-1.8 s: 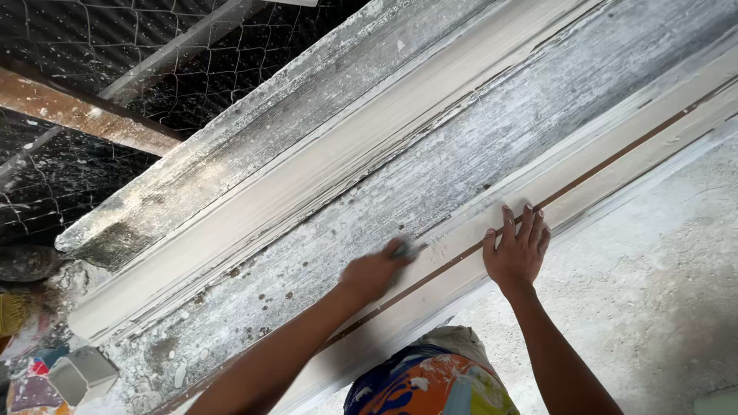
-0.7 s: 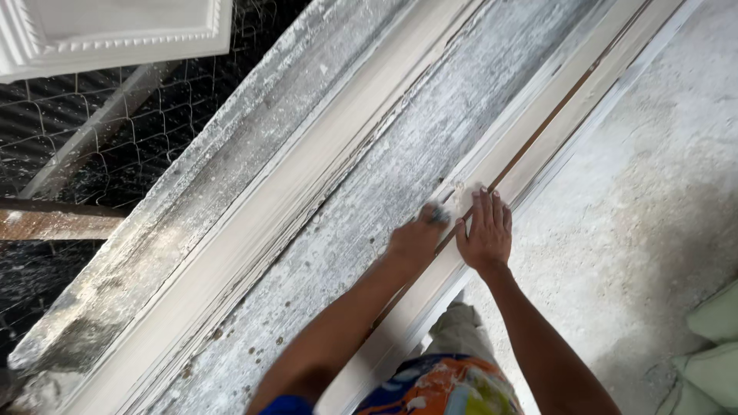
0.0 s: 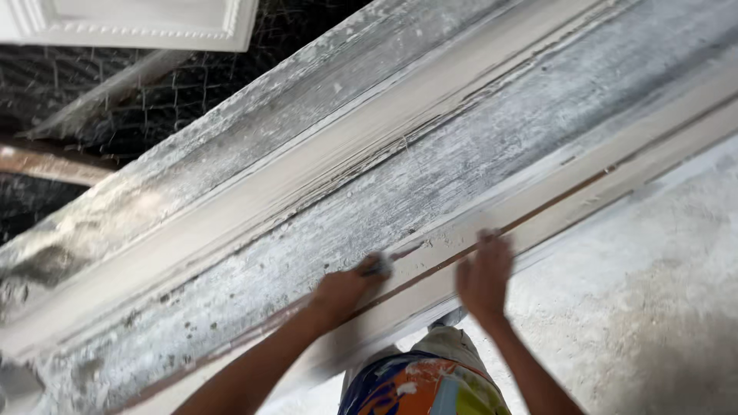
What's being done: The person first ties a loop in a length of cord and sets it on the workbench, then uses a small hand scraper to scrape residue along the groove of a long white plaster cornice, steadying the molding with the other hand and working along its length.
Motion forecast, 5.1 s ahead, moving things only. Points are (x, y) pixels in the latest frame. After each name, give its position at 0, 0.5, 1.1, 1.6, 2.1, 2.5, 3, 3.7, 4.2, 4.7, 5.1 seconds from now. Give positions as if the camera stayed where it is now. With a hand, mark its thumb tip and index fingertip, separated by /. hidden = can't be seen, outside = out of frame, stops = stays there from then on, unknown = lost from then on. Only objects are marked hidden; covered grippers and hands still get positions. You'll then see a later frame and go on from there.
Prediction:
small hand scraper: (377, 266) (438, 226) (463, 218) (466, 211) (455, 217) (450, 219) (519, 191) (566, 173) (566, 149) (544, 161) (503, 189)
left hand: (351, 290)/(390, 275) (421, 243)/(445, 239) (450, 235)/(472, 233) (458, 225)/(476, 218) (442, 235)/(464, 228) (426, 239)/(456, 230) (500, 216)/(523, 208) (553, 195)/(568, 190) (546, 168)/(570, 163) (531, 179)/(556, 171) (485, 212)/(513, 200)
right hand: (461, 257)/(484, 230) (511, 219)/(531, 192) (511, 218)/(531, 190) (511, 216)/(531, 190) (512, 217)/(532, 190) (512, 220)/(531, 195) (539, 223)/(568, 194) (634, 141)/(660, 114) (633, 139)/(661, 112) (634, 140)/(660, 113) (630, 147)/(656, 121)

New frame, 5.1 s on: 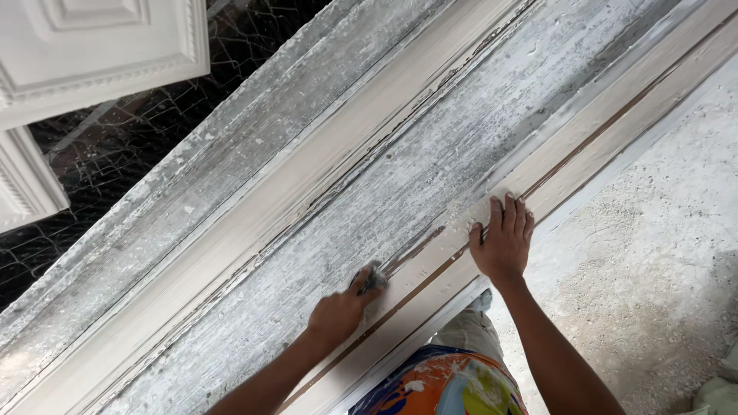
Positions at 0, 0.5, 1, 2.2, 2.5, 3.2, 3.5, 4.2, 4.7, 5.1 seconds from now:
small hand scraper: (372, 279) (483, 184) (461, 213) (459, 219) (463, 212) (471, 197) (527, 141) (557, 129) (498, 184) (586, 106)
left hand: (357, 308)/(384, 287) (468, 210)/(490, 198) (457, 244)/(476, 219) (452, 244)/(473, 227) (455, 241)/(473, 225) (458, 222)/(479, 209) (521, 162)/(535, 154) (549, 151)/(561, 145) (489, 205)/(516, 187) (572, 138)/(590, 121)
right hand: (478, 224)/(495, 196) (494, 223)/(505, 195) (561, 155)/(575, 128) (562, 155)/(575, 126) (563, 154)/(577, 127) (562, 154)/(576, 127) (562, 154)/(576, 127) (569, 159)/(588, 132) (651, 64)/(667, 37) (656, 60)/(672, 30)

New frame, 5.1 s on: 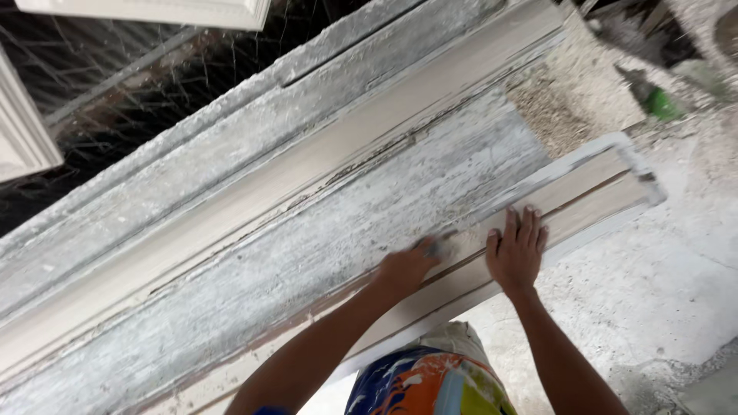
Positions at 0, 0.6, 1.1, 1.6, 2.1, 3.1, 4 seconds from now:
small hand scraper: (435, 248) (447, 237) (439, 234) (401, 258) (463, 223) (535, 180) (511, 192)
left hand: (414, 276)/(435, 263) (426, 256)/(449, 254) (425, 251)/(450, 245) (381, 284)/(408, 273) (445, 243)/(475, 235) (523, 199)/(546, 194) (496, 211)/(521, 204)
right hand: (494, 227)/(513, 203) (494, 227)/(511, 202) (493, 227)/(511, 203) (494, 230)/(513, 206) (595, 192)/(613, 168) (633, 161)/(632, 163) (633, 165)/(631, 163)

